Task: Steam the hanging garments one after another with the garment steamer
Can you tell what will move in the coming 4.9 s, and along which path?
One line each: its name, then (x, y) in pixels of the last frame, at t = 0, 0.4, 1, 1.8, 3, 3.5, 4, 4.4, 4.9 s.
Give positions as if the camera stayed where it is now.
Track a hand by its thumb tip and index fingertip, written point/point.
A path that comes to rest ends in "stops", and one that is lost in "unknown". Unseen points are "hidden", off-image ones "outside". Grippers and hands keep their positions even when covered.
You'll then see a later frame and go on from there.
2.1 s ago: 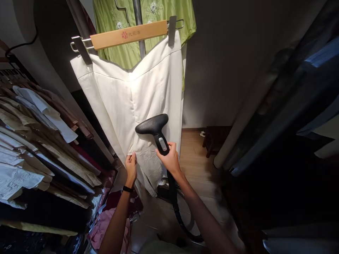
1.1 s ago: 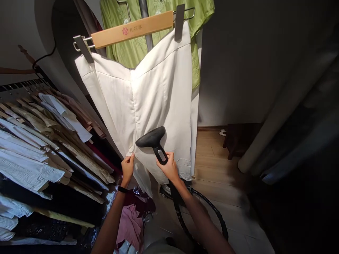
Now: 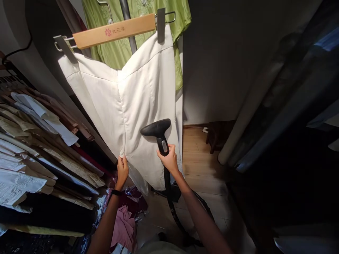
black garment steamer head: (158, 131) (160, 155) (163, 132) (154, 136) (141, 98) (147, 138) (161, 114) (157, 96) (159, 134)
white trousers: (130, 109) (130, 114) (128, 112) (131, 109) (131, 117) (132, 117) (129, 113) stops
right hand: (158, 151)/(166, 147) (164, 172)/(170, 168) (163, 151)/(170, 146) (158, 156)/(165, 150) (144, 125)/(153, 119) (155, 156)/(160, 151) (160, 139)/(171, 134) (158, 120)/(169, 115) (164, 150)/(170, 146)

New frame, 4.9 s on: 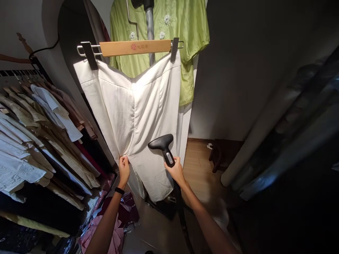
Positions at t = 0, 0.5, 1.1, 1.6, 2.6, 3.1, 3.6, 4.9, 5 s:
black garment steamer head: (163, 145) (163, 148) (152, 163) (158, 173) (159, 174) (160, 181) (160, 174) (164, 174) (163, 171)
white trousers: (136, 120) (140, 120) (148, 150) (155, 155) (151, 164) (147, 164) (147, 163) (141, 161) (141, 159)
left hand: (127, 157)/(128, 160) (128, 155)/(129, 157) (134, 151)/(133, 152) (141, 154)/(141, 152) (151, 168)/(148, 168) (148, 167)/(146, 167) (147, 167)/(146, 166) (146, 171)/(144, 170) (143, 170)/(142, 169)
right hand: (165, 162)/(173, 158) (161, 165)/(170, 162) (153, 173)/(161, 169) (159, 184)/(165, 183) (159, 188)/(166, 186) (159, 192)/(164, 191) (160, 189)/(167, 187) (163, 187)/(171, 185) (162, 183)/(169, 182)

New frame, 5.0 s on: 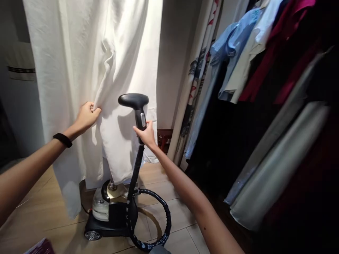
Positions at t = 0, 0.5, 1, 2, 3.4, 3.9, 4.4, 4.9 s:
black garment steamer head: (136, 104) (128, 122) (128, 138) (125, 125) (117, 109) (102, 137) (104, 135) (122, 121)
white trousers: (101, 78) (97, 74) (88, 65) (77, 58) (78, 60) (82, 67) (90, 68) (92, 71)
left hand: (100, 111)/(98, 109) (94, 107)/(92, 106) (86, 105)/(83, 103) (55, 94)/(51, 95) (60, 94)/(50, 95) (65, 99)/(57, 99) (77, 108)/(70, 110) (80, 108)/(72, 111)
right hand: (134, 127)/(143, 124) (128, 141)/(136, 137) (127, 157)/(135, 154) (124, 145)/(133, 141) (117, 137)/(128, 131) (106, 160)/(116, 154) (107, 161)/(117, 154) (122, 145)/(132, 140)

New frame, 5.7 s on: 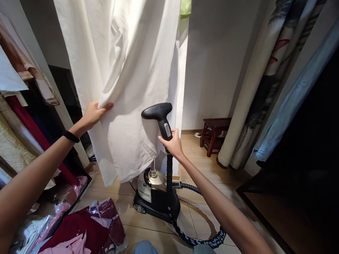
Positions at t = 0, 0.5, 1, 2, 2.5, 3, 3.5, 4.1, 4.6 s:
black garment steamer head: (159, 114) (155, 123) (160, 130) (167, 145) (148, 129) (148, 132) (152, 133) (163, 128) (167, 135)
white trousers: (121, 71) (120, 70) (124, 74) (127, 67) (134, 66) (132, 69) (129, 72) (129, 78) hidden
left hand: (113, 106)/(108, 109) (110, 105)/(105, 109) (111, 105)/(108, 109) (118, 106)/(116, 110) (125, 105)/(123, 107) (124, 106)/(123, 107) (123, 106)/(124, 106) (130, 118)/(126, 111) unknown
right hand: (160, 138)/(169, 134) (157, 144)/(165, 139) (164, 151)/(171, 146) (169, 166)/(178, 162) (151, 152)/(159, 147) (152, 151)/(159, 147) (154, 153)/(162, 149) (165, 148)/(175, 144) (167, 155)/(177, 152)

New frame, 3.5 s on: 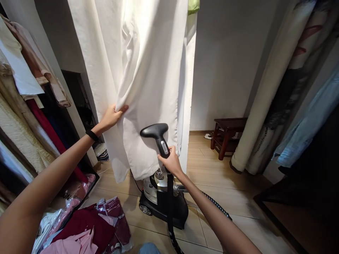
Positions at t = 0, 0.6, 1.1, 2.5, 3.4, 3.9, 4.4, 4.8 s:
black garment steamer head: (157, 133) (169, 128) (173, 136) (159, 140) (165, 156) (164, 135) (162, 153) (156, 152)
white trousers: (133, 73) (134, 78) hidden (128, 83) (125, 81) (122, 80) (123, 82) (126, 85)
left hand: (128, 107)/(128, 107) (134, 118)/(131, 112) unknown
right hand: (159, 154)/(168, 150) (170, 149)/(181, 145) (173, 156)/(183, 154) (161, 161)/(168, 157) (164, 174)/(171, 172) (165, 156)/(172, 153) (159, 172)/(167, 171) (155, 171)/(162, 169)

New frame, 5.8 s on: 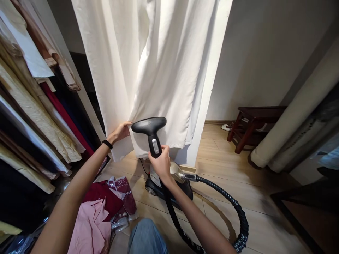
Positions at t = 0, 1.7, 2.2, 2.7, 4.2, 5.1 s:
black garment steamer head: (150, 129) (185, 128) (203, 140) (313, 44) outside (251, 25)
white trousers: (143, 69) (142, 67) (138, 30) outside outside (169, 2)
left hand: (132, 124)/(135, 125) (127, 124)/(134, 127) (137, 127)/(143, 132) (156, 95)/(154, 98) outside outside/(67, 9)
right hand: (151, 153)/(159, 149) (181, 150)/(191, 148) (202, 161)/(212, 162) (332, 57)/outside outside (321, 12)/(338, 34)

